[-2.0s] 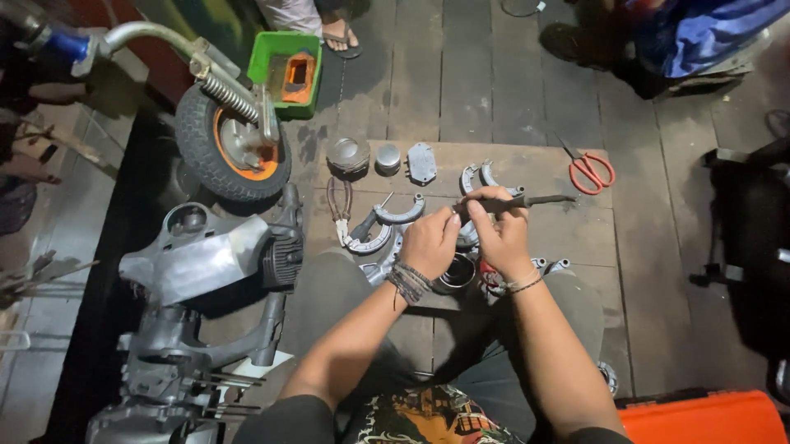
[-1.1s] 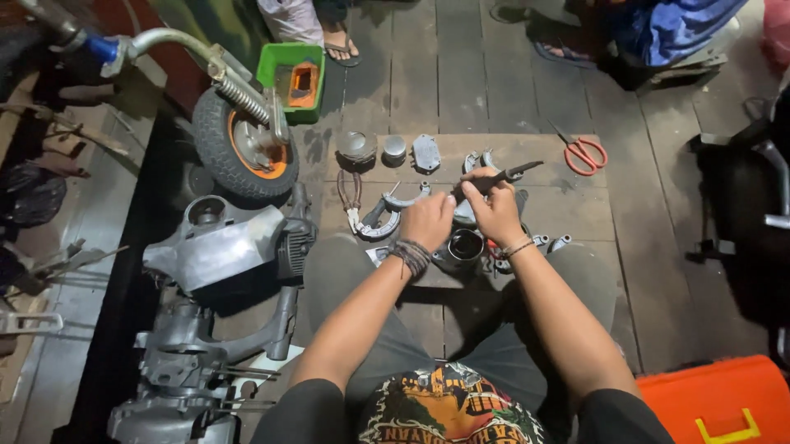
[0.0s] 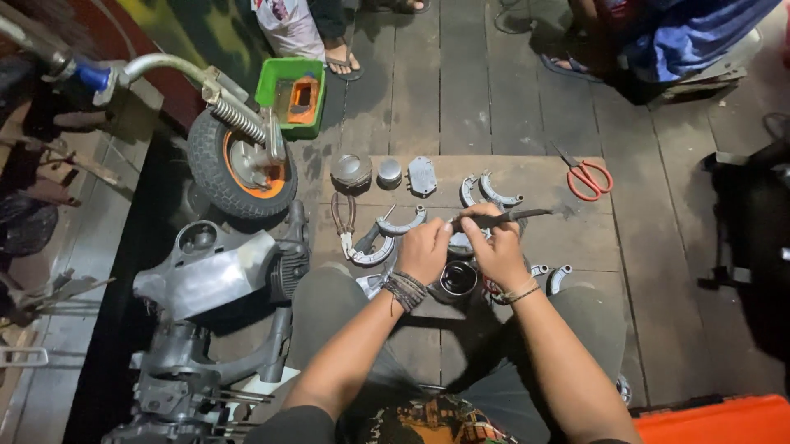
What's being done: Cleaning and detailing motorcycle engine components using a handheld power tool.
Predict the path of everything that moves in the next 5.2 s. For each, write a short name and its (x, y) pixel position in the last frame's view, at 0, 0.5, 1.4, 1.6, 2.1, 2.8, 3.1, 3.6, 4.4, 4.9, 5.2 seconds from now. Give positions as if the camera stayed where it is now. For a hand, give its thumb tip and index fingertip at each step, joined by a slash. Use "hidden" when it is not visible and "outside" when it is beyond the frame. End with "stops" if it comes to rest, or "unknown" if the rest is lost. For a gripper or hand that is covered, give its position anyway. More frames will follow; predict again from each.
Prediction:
dark metal file with bent tang: (501, 218) (508, 222) (499, 220) (506, 223) (499, 230) (523, 204) (507, 220) (510, 217) (506, 218) (507, 222) (507, 231)
curved brake shoe with dark grooved lining: (449, 226) (455, 224) (443, 221) (432, 210) (445, 220) (443, 180) (451, 191) (447, 195) (443, 190) stops
left hand: (447, 225)/(439, 244) (453, 227)/(447, 244) (438, 220)/(435, 237) (429, 211)/(429, 227) (448, 227)/(441, 230) (447, 185)/(442, 166) (452, 202)/(449, 181) (447, 202)/(446, 182) (444, 201)/(439, 178) (446, 200)/(439, 177) (442, 189)/(433, 169)
right hand: (463, 219)/(461, 216) (466, 218)/(462, 213) (461, 223)/(459, 220) (466, 218)/(463, 216) (461, 223)/(458, 217) (483, 189)/(479, 181) (468, 204)/(461, 200) (470, 199)/(460, 194) (469, 197)/(463, 194) (465, 200)/(458, 197) (465, 203)/(459, 199)

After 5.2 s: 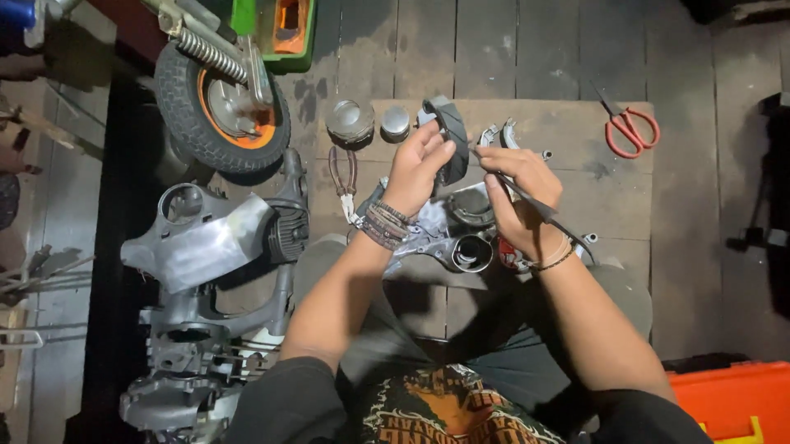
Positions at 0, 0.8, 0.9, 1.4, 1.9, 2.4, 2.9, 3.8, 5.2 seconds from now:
dark metal file with bent tang: (536, 205) (531, 188) (531, 186) (534, 185) (533, 189) (530, 187) (529, 193) (529, 198) (526, 199)
left hand: (457, 144)/(447, 118) (460, 145)/(451, 119) (458, 157)/(451, 121) (459, 163)/(453, 117) stops

